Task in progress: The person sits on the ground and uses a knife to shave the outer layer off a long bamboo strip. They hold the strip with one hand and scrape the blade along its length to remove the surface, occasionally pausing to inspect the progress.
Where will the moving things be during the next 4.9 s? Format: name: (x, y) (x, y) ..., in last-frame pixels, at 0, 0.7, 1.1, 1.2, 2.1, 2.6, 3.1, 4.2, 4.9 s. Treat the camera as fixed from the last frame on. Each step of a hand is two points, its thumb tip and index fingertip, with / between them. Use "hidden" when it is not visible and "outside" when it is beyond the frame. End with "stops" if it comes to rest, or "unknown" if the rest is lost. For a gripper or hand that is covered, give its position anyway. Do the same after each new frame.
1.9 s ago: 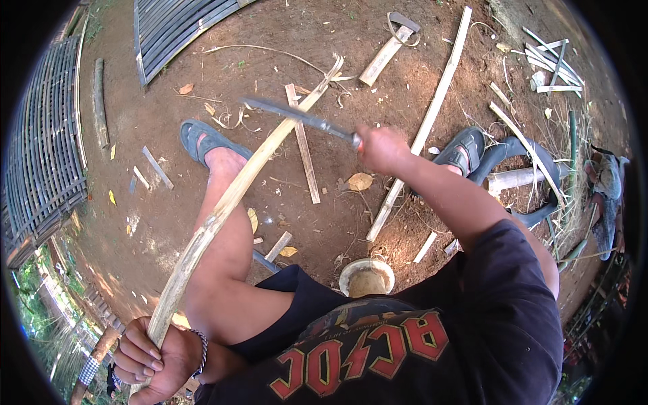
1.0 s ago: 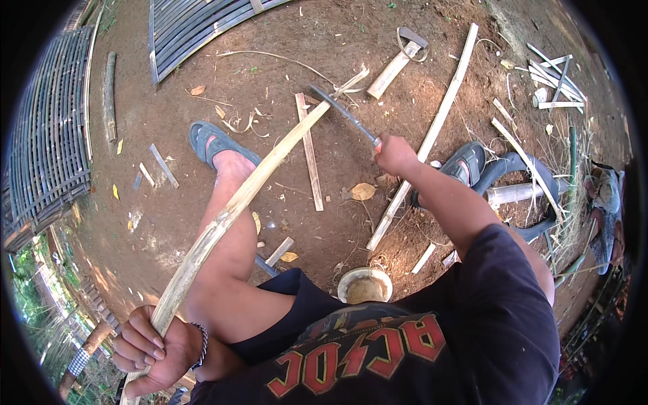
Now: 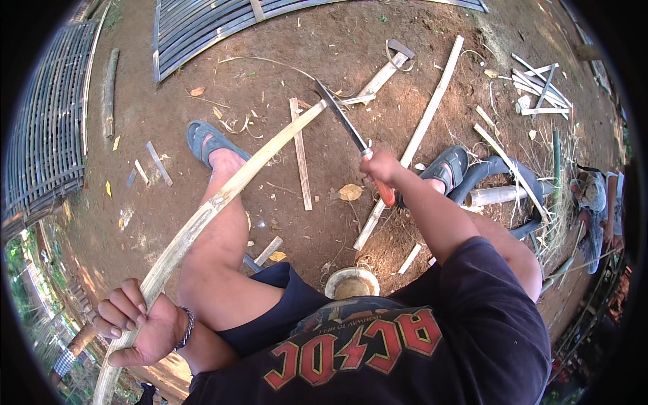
long bamboo strip with one dark side: (213, 207) (220, 206) (218, 206) (220, 201) (211, 202) (212, 198) (204, 214) (85, 246) (157, 175)
machete with orange handle: (356, 138) (303, 161) (304, 160) (335, 137) (309, 153) (350, 131) (350, 138) (370, 150) (339, 182)
left hand: (112, 366)/(121, 334) (118, 373)/(134, 345) (113, 372)/(130, 346) (111, 366)/(128, 341) (104, 359)/(121, 338) (102, 346)/(121, 327) (103, 348)/(119, 328) (47, 272)/(49, 230) (221, 176)/(213, 162)
right hand: (362, 166)/(365, 163) (336, 184)/(335, 170) (342, 172)/(342, 162) (351, 162)/(352, 154) (348, 165)/(347, 157) (360, 158)/(363, 153) (367, 163)/(369, 158) (371, 189)/(378, 182) (313, 132)/(325, 120)

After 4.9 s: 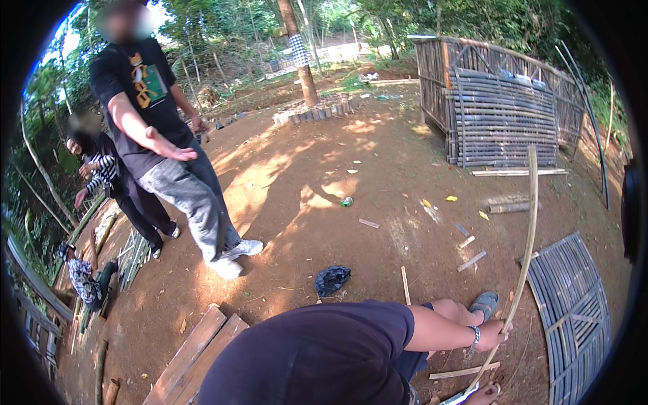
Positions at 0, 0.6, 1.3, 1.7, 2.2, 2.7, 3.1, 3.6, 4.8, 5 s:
long bamboo strip with one dark side: (516, 299) (530, 297) (533, 326) (530, 320) (543, 299) (541, 300) (529, 285) (524, 305) (532, 348) (537, 347)
machete with orange handle: (461, 396) (439, 399) stops
left hand: (509, 336)/(511, 330) (521, 339)/(515, 341) (530, 337)/(530, 338) (542, 293)/(546, 295) (548, 284)/(555, 287) (542, 297)/(550, 293) (533, 273)/(538, 274) (532, 291)/(533, 296) (523, 354)/(522, 358) (524, 355)/(525, 357)
right hand: (502, 378)/(502, 384) (361, 239)/(380, 188) (349, 218)/(366, 200) (498, 374)/(510, 370) (477, 377)/(475, 379) (483, 366)/(481, 360) (471, 368)/(475, 360) (475, 371)/(486, 362) (495, 366)/(507, 363) (493, 366)/(506, 363)

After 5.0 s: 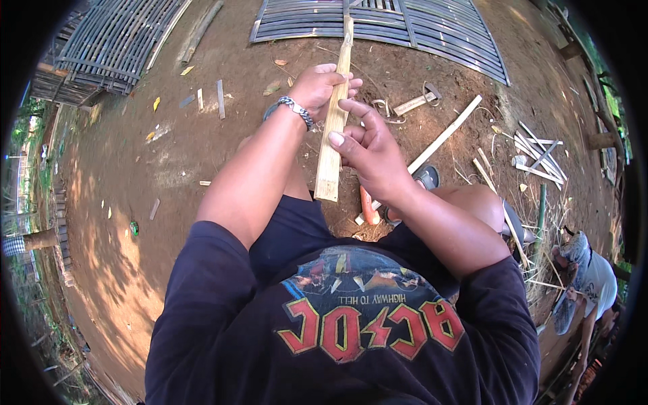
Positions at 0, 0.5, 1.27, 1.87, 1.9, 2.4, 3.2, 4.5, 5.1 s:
long bamboo strip with one dark side: (344, 59) (335, 51) (236, 64) (294, 75) (300, 73) (311, 75) (338, 92) (341, 90) (343, 89)
machete with orange handle: (364, 190) (364, 190) (364, 190) (369, 165) (370, 164) (384, 133) (368, 102) (357, 99) (356, 99)
left hand: (346, 77)/(352, 75) (339, 58)/(340, 38) outside (166, 27)/(181, 31) (167, 27)/(183, 32) (190, 46)/(225, 60) (213, 63)/(244, 93) (234, 65)/(255, 100) (233, 61)/(253, 99)
right hand: (331, 137)/(340, 109) (335, 159)/(345, 125) (346, 179)/(340, 171) (360, 195)/(374, 182) (360, 196)/(377, 182) (363, 169)/(374, 167) (344, 145)/(348, 136) (347, 145)/(351, 135) (349, 144)/(353, 137)

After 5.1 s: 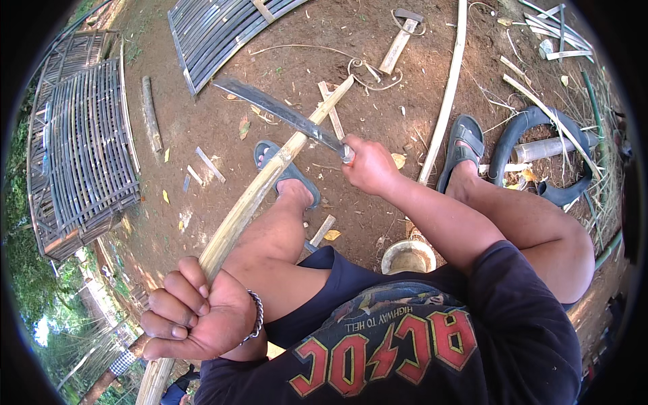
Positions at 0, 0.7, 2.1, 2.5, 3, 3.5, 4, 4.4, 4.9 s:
long bamboo strip with one dark side: (269, 174) (272, 168) (272, 160) (267, 160) (264, 162) (264, 160) (261, 163) (259, 155) (250, 165)
machete with orange handle: (312, 131) (338, 114) (351, 101) (341, 104) (346, 102) (355, 99) (357, 98) (329, 113) (290, 138)
left hand: (143, 354)/(186, 333) (138, 351)/(179, 331) (125, 338)/(167, 326) (122, 333)/(165, 326) (118, 327)/(162, 321) (115, 323)/(158, 318) (117, 325)/(159, 319) (112, 305)/(144, 297) (118, 306)/(143, 291)
right hand: (350, 161)/(350, 147) (360, 149)/(361, 139) (367, 135)/(370, 126) (362, 136)/(363, 126) (366, 133)/(368, 125) (370, 128)/(374, 122) (374, 125)/(377, 120) (350, 148)/(353, 140) (322, 173)/(322, 156)

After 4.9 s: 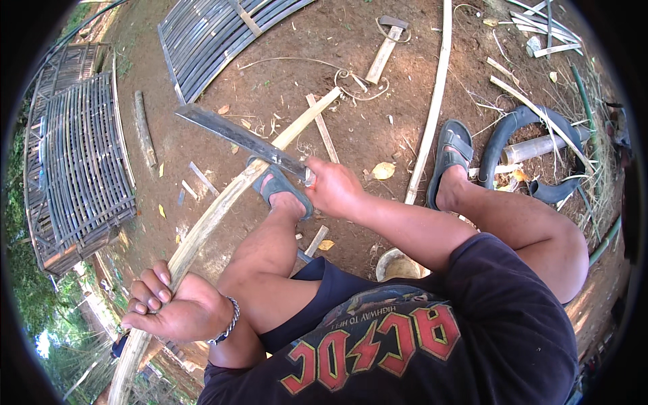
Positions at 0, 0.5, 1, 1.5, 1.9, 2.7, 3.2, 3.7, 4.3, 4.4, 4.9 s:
long bamboo strip with one dark side: (237, 187) (236, 192) (244, 189) (245, 183) (246, 184) (247, 182) (247, 181) (242, 185) (227, 192) (223, 201) (222, 208)
machete with orange handle: (275, 156) (270, 165) (310, 135) (292, 143) (313, 130) (326, 120) (332, 112) (331, 112) (277, 156) (263, 168) (273, 160)
left hand: (122, 325)/(145, 311) (127, 330)/(153, 320) (128, 335)/(154, 320) (127, 336)/(153, 323) (126, 334)/(154, 321) (124, 330)/(149, 318) (122, 325)/(150, 316) (121, 328)/(148, 319) (142, 368)/(140, 315) (146, 370)/(146, 318) (151, 371)/(151, 319)
right hand: (309, 187)/(309, 170) (314, 191)/(310, 174) (337, 166)/(339, 155) (328, 170)/(325, 155) (340, 159)/(338, 146) (345, 147)/(346, 137) (346, 140)/(349, 130) (348, 139)/(351, 126) (310, 187)/(309, 170) (302, 196)/(300, 178) (309, 188)/(310, 171)

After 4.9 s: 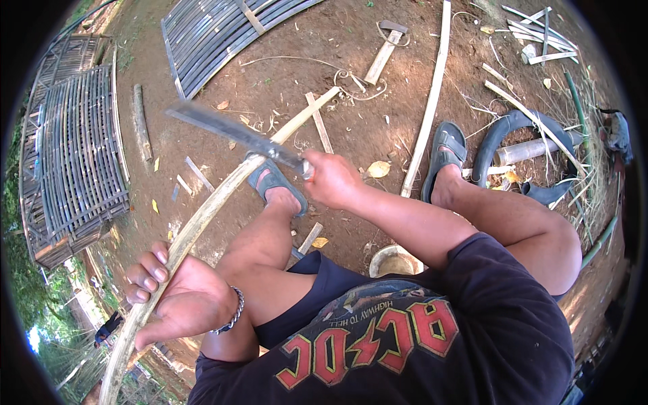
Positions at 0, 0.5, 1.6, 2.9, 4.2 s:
long bamboo strip with one dark side: (226, 188) (234, 180) (240, 166) (218, 180) (215, 188)
machete with orange handle: (273, 151) (293, 139) (300, 129) (257, 151) (305, 123)
left hand: (141, 357)/(145, 299) (149, 361)/(149, 303) (135, 357)/(140, 302) (120, 329)/(127, 289) (121, 321)/(134, 288)
right hand: (308, 180)/(309, 164) (323, 171)/(322, 156) (329, 157)/(329, 147) (295, 179)/(296, 162) (336, 152)/(336, 144)

